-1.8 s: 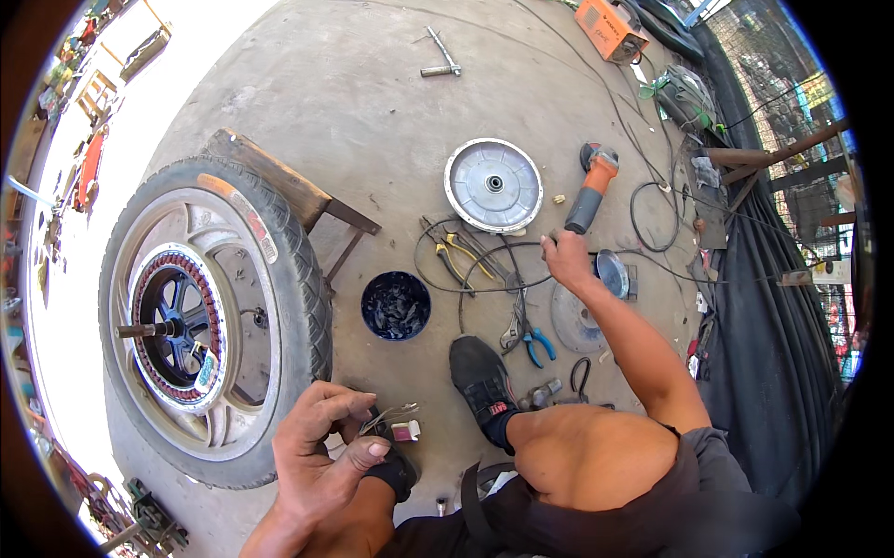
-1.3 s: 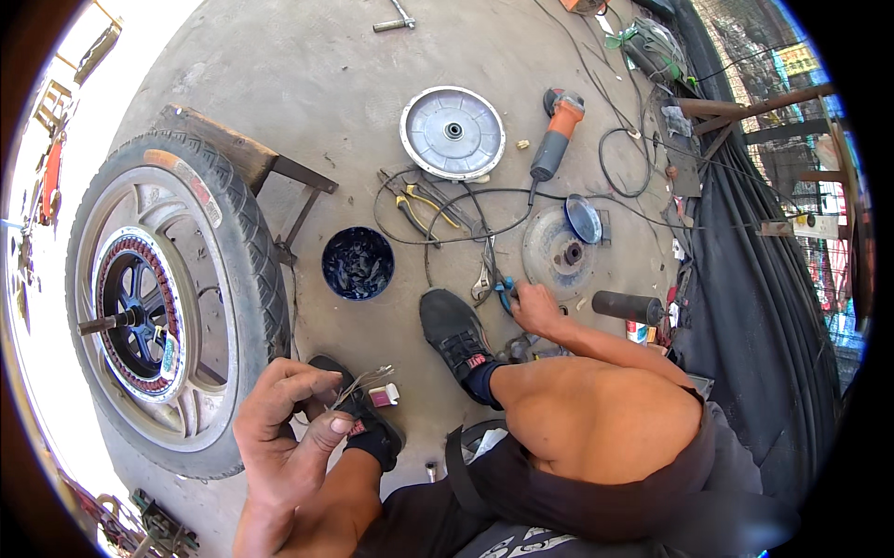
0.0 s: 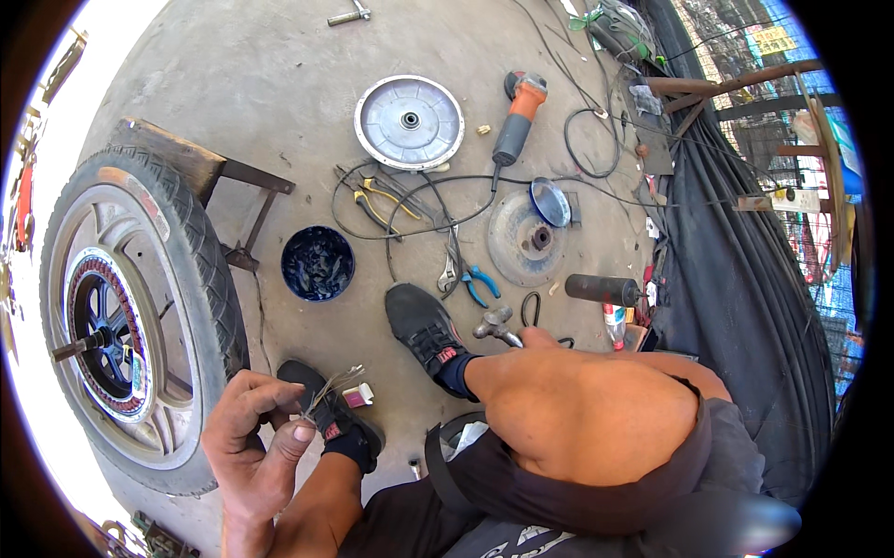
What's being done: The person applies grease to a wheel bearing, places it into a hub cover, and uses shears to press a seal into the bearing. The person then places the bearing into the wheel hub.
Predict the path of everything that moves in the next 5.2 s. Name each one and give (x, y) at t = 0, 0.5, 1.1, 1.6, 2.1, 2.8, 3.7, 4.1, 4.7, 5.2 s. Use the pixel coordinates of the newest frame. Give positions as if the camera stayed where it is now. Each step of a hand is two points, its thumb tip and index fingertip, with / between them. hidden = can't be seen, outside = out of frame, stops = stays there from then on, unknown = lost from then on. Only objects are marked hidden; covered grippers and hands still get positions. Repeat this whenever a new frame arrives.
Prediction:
ball-peen hammer with metal handle: (508, 335) (465, 160) (446, 152) (445, 165) (449, 166) (454, 155) (444, 154) (451, 165) (444, 160) (445, 140)
left hand: (317, 427)/(296, 397) (337, 417)/(314, 386) (336, 409)/(316, 380) (337, 408)/(317, 381) (335, 409)/(319, 380) (339, 411)/(319, 382) (341, 409)/(325, 382) stops
right hand: (533, 405)/(544, 401) (443, 143)/(453, 163) (425, 131)/(433, 153) (425, 139)/(435, 166) (430, 139)/(439, 166) (437, 126)/(441, 149) (426, 132)/(437, 159) (431, 137)/(439, 161) (428, 133)/(435, 158) (426, 115)/(434, 139)

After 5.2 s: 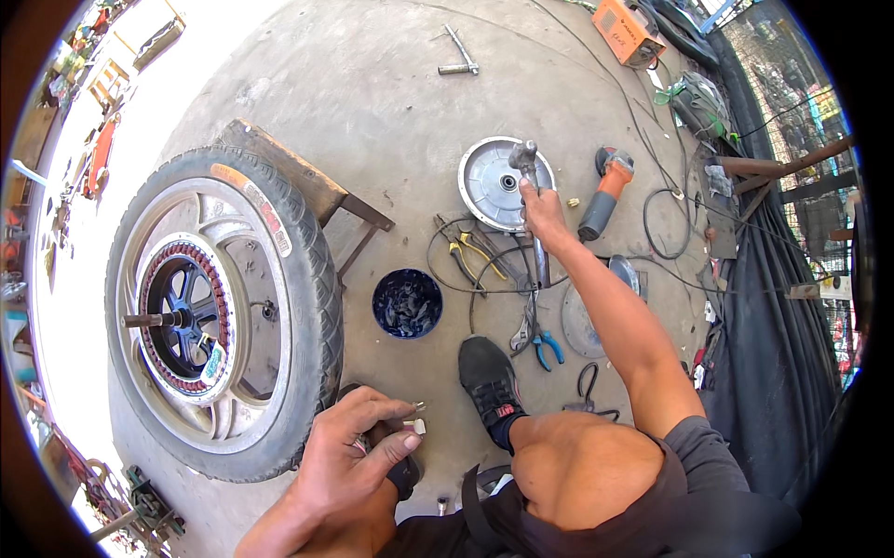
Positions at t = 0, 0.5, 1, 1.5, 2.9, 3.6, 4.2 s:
ball-peen hammer with metal handle: (534, 206) (536, 217) (535, 218) (548, 268) (567, 404) stops
right hand: (522, 181)/(525, 206) (523, 192)/(526, 215) (519, 197)/(528, 220) (532, 251)/(543, 275) (501, 213)/(511, 183) (521, 197)/(508, 184) (512, 196)/(514, 196)

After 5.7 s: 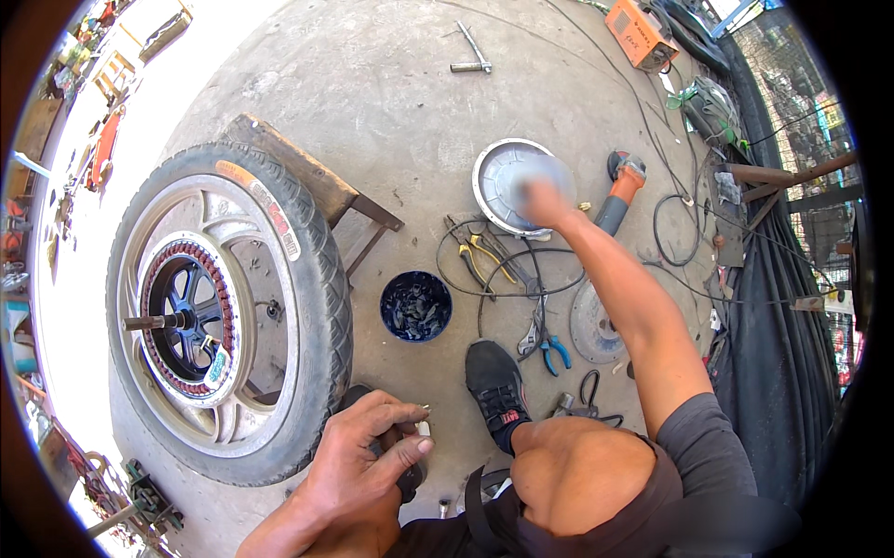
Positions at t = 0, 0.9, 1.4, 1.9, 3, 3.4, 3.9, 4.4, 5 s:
round silver hub cover: (518, 187) (487, 166) (406, 148) stops
left hand: (429, 442)/(420, 420) (426, 450)/(421, 421) (426, 450)/(419, 423) (434, 458)/(425, 434) (446, 446)/(434, 421) (435, 455)/(426, 430) (428, 461)/(417, 436) (442, 454)/(431, 426) (454, 427)/(441, 406)
right hand: (520, 212)/(525, 192) (517, 184)/(519, 181) (430, 172)/(431, 171) (602, 211)/(618, 216) (589, 232)/(595, 237) (515, 255)/(551, 246) (519, 244)/(519, 246) (643, 185)/(637, 189) (618, 180)/(628, 190)

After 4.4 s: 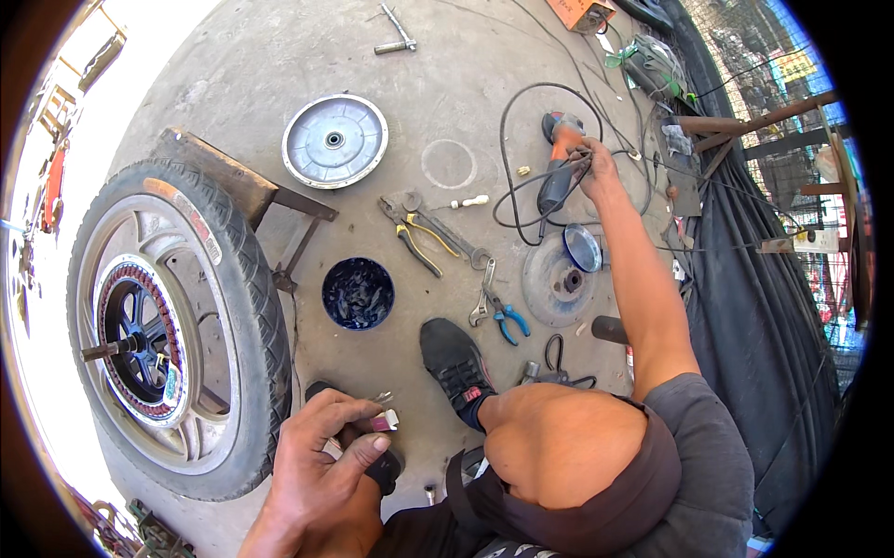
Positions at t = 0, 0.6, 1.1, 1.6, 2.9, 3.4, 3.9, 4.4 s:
orange and grey corded angle grinder: (560, 162) (555, 161) (561, 158) (685, 175) (665, 268) stops
left hand: (393, 442)/(378, 415) (400, 414)/(386, 393) (363, 416)/(360, 395) (368, 426)/(368, 407) (348, 426)/(351, 418) (359, 449)/(347, 438) (362, 470)/(355, 454) (186, 547)/(211, 538)
right hand: (581, 141)/(575, 146) (555, 140)/(568, 149) (546, 154)/(550, 163) (676, 190)/(683, 196) (663, 260)/(671, 265) (549, 289)/(560, 290) (422, 399)/(420, 389) (412, 414)/(416, 400)

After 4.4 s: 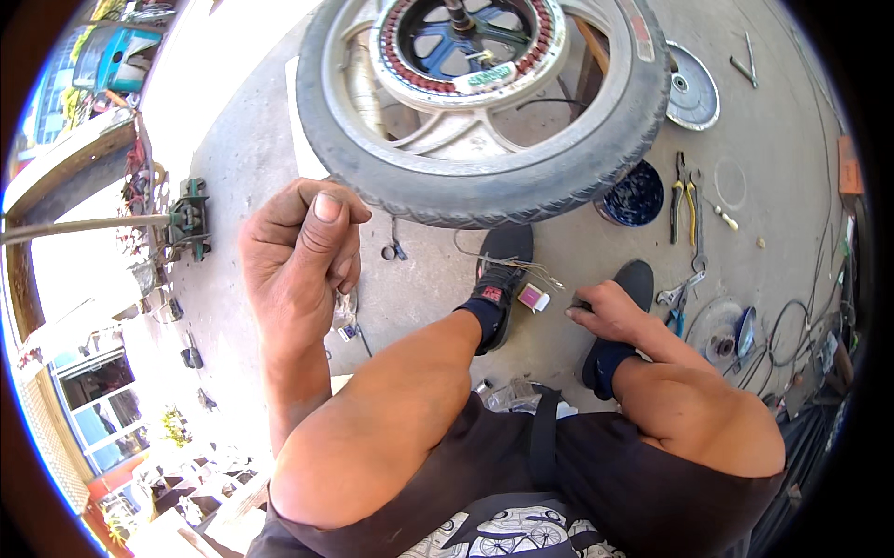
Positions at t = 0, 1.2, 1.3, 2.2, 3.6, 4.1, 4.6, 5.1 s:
small blue and yellow bearing box: hidden hidden hidden (585, 176) (742, 250) (754, 244) (748, 240) (742, 226)
left hand: (330, 191)/(360, 218) (357, 331)/(362, 315) (363, 322)/(360, 311) (593, 290)/(616, 180) (712, 325)/(739, 285) (722, 320)/(754, 287) (720, 319)/(762, 286) (725, 292)/(775, 277)
right hand: (572, 313)/(581, 307) (633, 340)/(623, 328) (635, 341)/(624, 327) (783, 252)/(775, 239) (831, 294)/(730, 306) (852, 276)/(741, 303) (850, 283)/(741, 298) (850, 315)/(738, 300)

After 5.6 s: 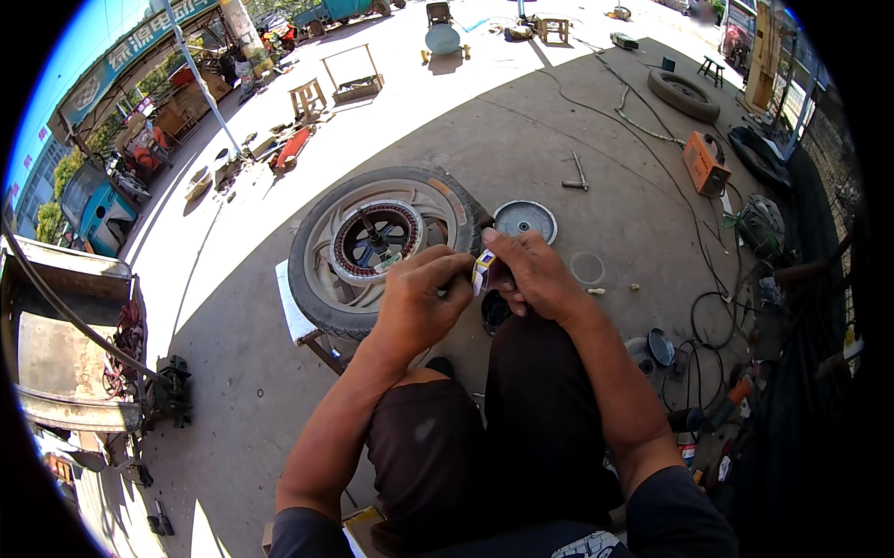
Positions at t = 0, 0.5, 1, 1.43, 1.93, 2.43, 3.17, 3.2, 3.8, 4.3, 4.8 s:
small blue and yellow bearing box: (486, 269) (489, 257) (534, 230) (486, 241) (215, 364) hidden hidden hidden hidden hidden hidden
bearing in clear plastic wrapper: hidden hidden hidden (463, 272) (450, 261) (462, 259) (461, 251) (462, 247) (470, 247) stops
left hand: (459, 276)/(471, 261) (465, 265)/(471, 253) (441, 236)/(473, 257) (444, 246)/(482, 256) (440, 250)/(458, 237) (439, 247)/(459, 244) (445, 255)/(451, 254) (445, 256)/(451, 256) (450, 259)/(453, 247) (454, 259)/(455, 263) (417, 242)/(436, 255)
right hand: (490, 232)/(496, 283) (499, 221)/(503, 275) (554, 212)/(535, 222) (508, 233)/(512, 224) (477, 224)/(476, 202) (476, 244)/(463, 261) (476, 240)/(472, 254) (475, 239)/(471, 253) (491, 240)/(486, 245) (490, 242)/(486, 254) (493, 239)/(485, 256)

